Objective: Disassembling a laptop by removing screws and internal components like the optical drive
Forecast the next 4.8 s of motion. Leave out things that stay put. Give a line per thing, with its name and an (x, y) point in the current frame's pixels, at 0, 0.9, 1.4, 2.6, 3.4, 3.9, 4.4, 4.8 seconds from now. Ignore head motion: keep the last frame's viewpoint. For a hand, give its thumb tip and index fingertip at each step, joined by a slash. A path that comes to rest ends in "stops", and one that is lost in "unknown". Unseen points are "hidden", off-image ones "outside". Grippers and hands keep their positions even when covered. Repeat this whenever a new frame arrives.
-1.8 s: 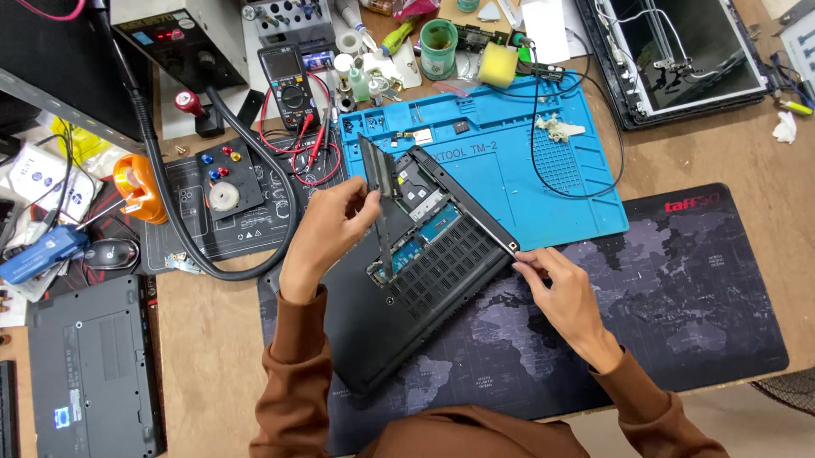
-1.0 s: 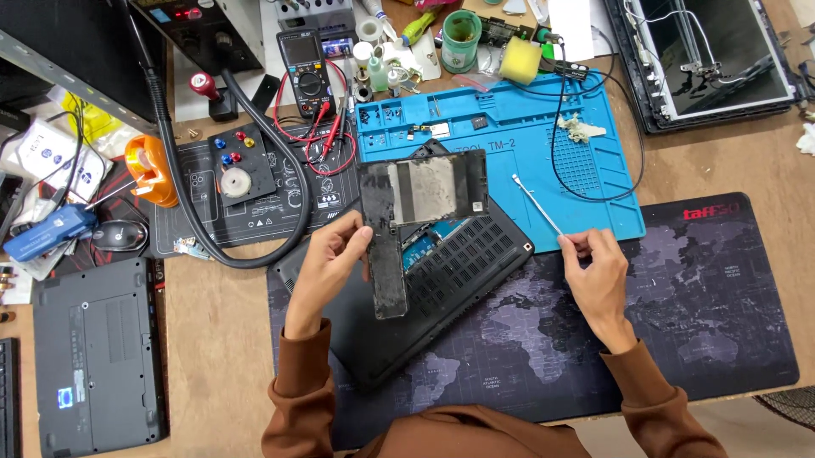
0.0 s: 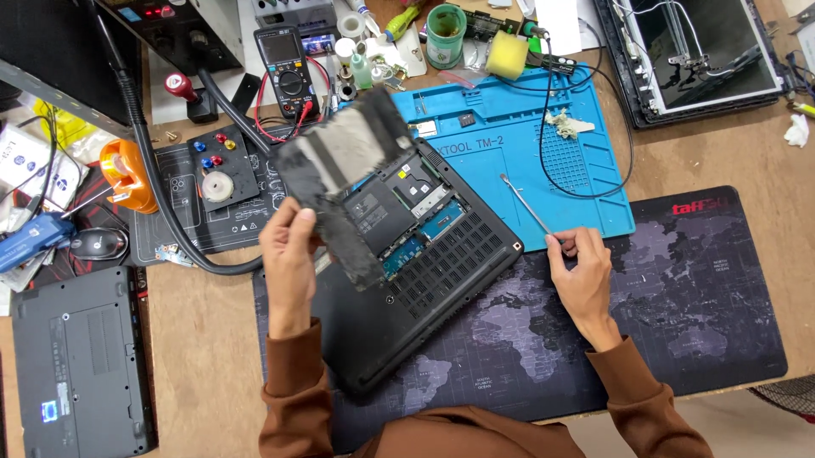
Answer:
black L-shaped laptop access cover: (336, 168) (335, 176) (335, 184) (464, 211) (627, 207) (668, 209) (682, 178) (691, 190)
thin metal pry tool: (527, 207) (527, 209) (526, 207) hidden (550, 213) (550, 213) (550, 213) (535, 203)
left hand: (309, 209)/(318, 224) (305, 217)/(306, 237) (296, 228)/(301, 246) (437, 255)/(452, 253) (619, 260)/(629, 259) (635, 267)/(641, 264) (629, 258)/(637, 251) (574, 236)/(589, 226)
right hand: (549, 239)/(556, 242) (547, 237)/(556, 240) (551, 235)/(557, 234) (484, 222)/(509, 151) (622, 218)/(648, 160) (661, 231)/(648, 180) (658, 218)/(652, 178) (570, 239)/(566, 224)

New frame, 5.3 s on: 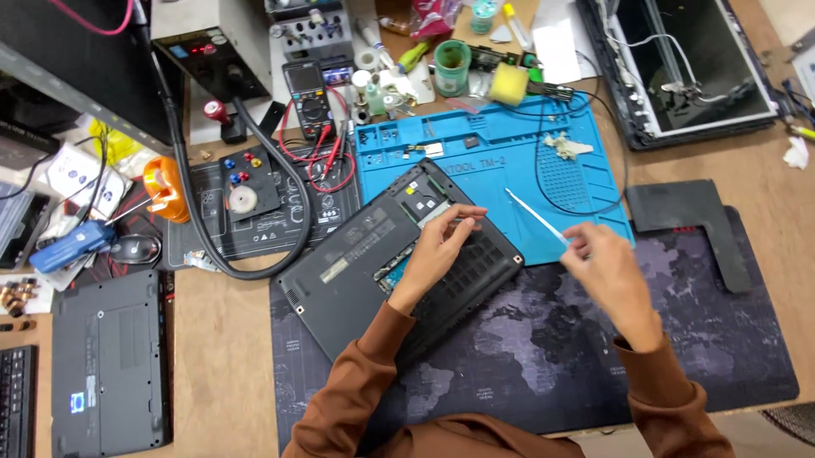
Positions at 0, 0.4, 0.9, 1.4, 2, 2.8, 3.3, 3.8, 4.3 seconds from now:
thin metal pry tool: (537, 218) (491, 151) hidden hidden hidden hidden hidden hidden hidden
dark blue precision screwdriver: hidden hidden hidden hidden (327, 13) (337, 10) outside outside (505, 162)
left hand: (472, 221)/(485, 208) (368, 159)/(379, 151) (370, 165)/(372, 156) (355, 158)/(358, 142) (355, 159)/(355, 142) (355, 159)/(356, 145) (356, 160)/(357, 148) (356, 160)/(359, 153) (386, 179)/(382, 176)
right hand: (571, 251)/(565, 237) (509, 140)/(510, 131) (317, 20)/(322, 23) (295, 15)/(304, 20) (322, 48)/outside (334, 15)/(336, 3) outside outside (519, 151)/(527, 141)

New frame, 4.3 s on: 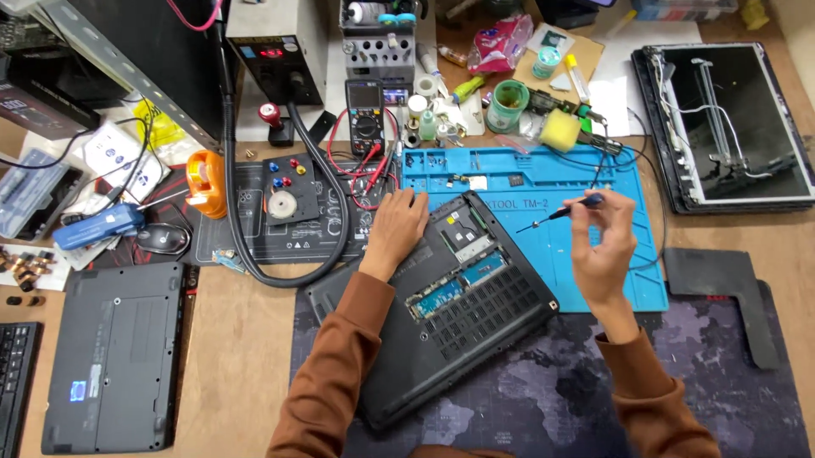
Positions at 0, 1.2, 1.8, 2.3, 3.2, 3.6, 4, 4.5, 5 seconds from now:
black laptop with exposed internals: (434, 305) (432, 300) (446, 289) (502, 279) (483, 318) stops
dark blue precision screwdriver: (563, 212) (526, 254) (570, 258) (636, 269) (561, 240) (445, 249) (401, 263) (379, 261) (382, 253)
left hand: (426, 206)/(422, 202) (325, 324)/(305, 298) (300, 303)/(298, 280) (356, 276)/(354, 249) (388, 311)/(373, 288) (395, 292)/(394, 269) (396, 277)/(406, 257) (397, 264)/(402, 249) (410, 259)/(398, 261)
right hand: (580, 204)/(589, 196) (510, 257)/(523, 260) (543, 267)/(551, 265) (603, 272)/(618, 282) (562, 251)/(558, 235) (435, 257)/(457, 237) (405, 263)/(414, 248) (381, 257)/(374, 249) (379, 273)/(384, 249)

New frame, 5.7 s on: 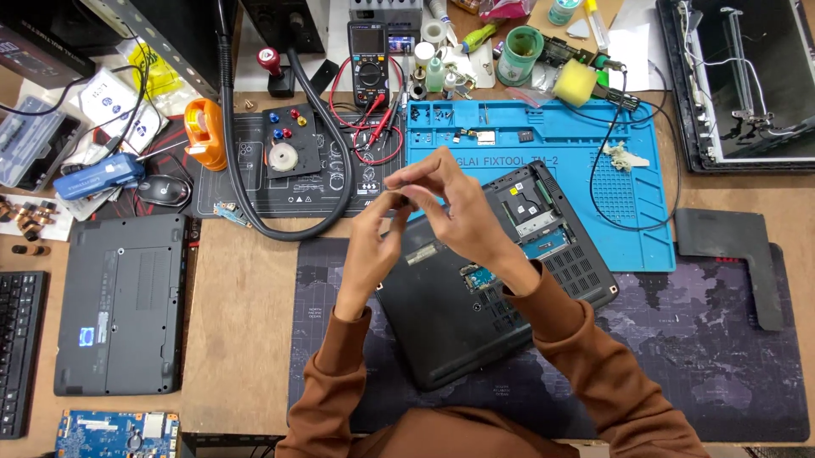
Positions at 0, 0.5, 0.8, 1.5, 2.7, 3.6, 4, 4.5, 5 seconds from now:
dark blue precision screwdriver: (397, 200) (394, 199) (393, 206) (369, 188) (382, 193) (637, 243) (719, 289) (714, 289) (697, 289)
left hand: (412, 208)/(421, 207) (407, 208)/(412, 206) (416, 213)/(412, 204) (379, 188)/(378, 181) (389, 193)/(389, 186) (643, 266)/(658, 253) (691, 298)/(714, 298) (671, 289)/(722, 295) (651, 291)/(711, 298)
right hand: (402, 192)/(403, 182) (397, 199)/(397, 186) (398, 202)/(396, 188) (458, 209)/(447, 201) (533, 104)/(518, 101) (709, 279)/(720, 258) (725, 297)/(776, 284) (728, 293)/(753, 290) (722, 296)/(742, 298)

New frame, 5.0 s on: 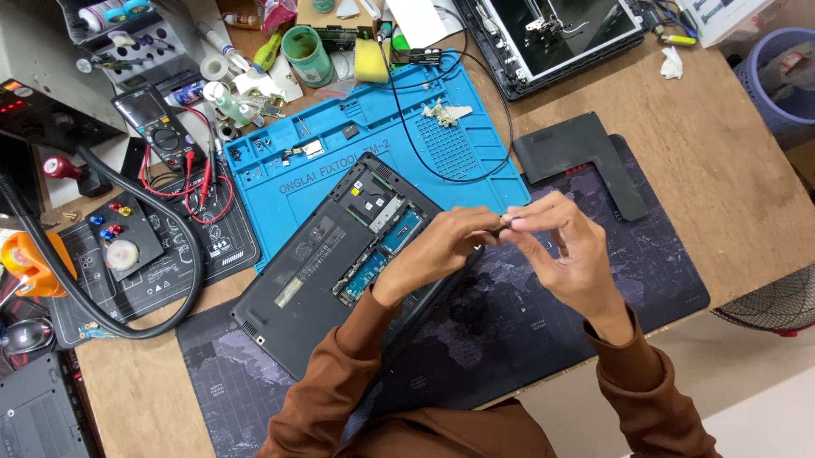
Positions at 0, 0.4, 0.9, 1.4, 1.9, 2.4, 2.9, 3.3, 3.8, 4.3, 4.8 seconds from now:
left hand: (484, 237)/(523, 225) (496, 240)/(495, 241) (505, 242)/(508, 234) (492, 237)/(499, 217) (498, 236)/(491, 236) (504, 243)/(489, 234) (505, 238)/(494, 220) (506, 241)/(489, 236) (499, 237)/(492, 234) stops
right hand: (508, 230)/(518, 226) (506, 234)/(515, 229) (497, 237)/(503, 231) (496, 236)/(504, 220) (480, 226)/(491, 216) (471, 246)/(496, 220) (488, 234)/(516, 220) (482, 241)/(505, 220) (479, 242)/(502, 218) (479, 244)/(497, 219) (479, 234)/(501, 215)

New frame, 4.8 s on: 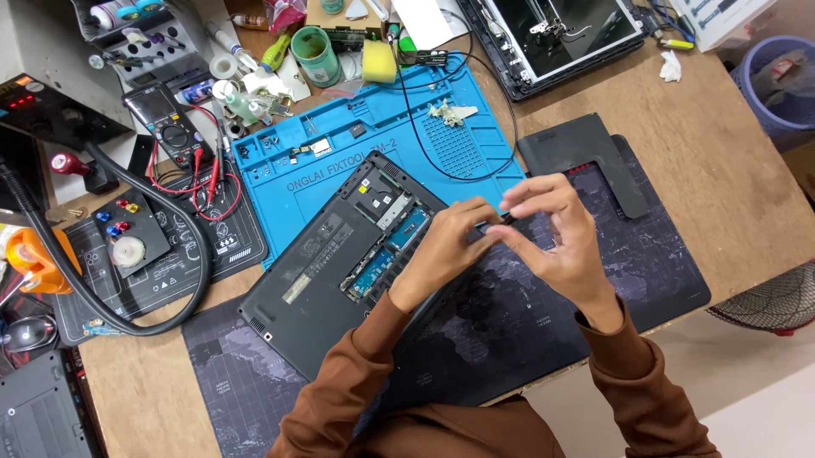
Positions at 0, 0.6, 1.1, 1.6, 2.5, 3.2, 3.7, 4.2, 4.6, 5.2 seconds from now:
dark blue precision screwdriver: (500, 220) (439, 186) (452, 203) (448, 209) (447, 214) (339, 184) (303, 193) (306, 194) (303, 194) (404, 145)
left hand: (506, 235)/(498, 232) (460, 200)/(465, 184) (467, 215)/(476, 203) (469, 221)/(462, 211) (445, 203)/(447, 207) (336, 187)/(342, 176) (290, 197)/(296, 188) (294, 198)/(301, 189) (295, 195)/(302, 188) (408, 166)/(417, 151)
right hand: (493, 227)/(515, 209) (504, 206)/(488, 191) (492, 244)/(483, 239) (498, 257)/(491, 249) (491, 257)/(484, 226) (399, 202)/(402, 201) (347, 107)/(349, 112) (340, 102)/(340, 109) (345, 125)/(340, 126) (406, 147)/(400, 113)

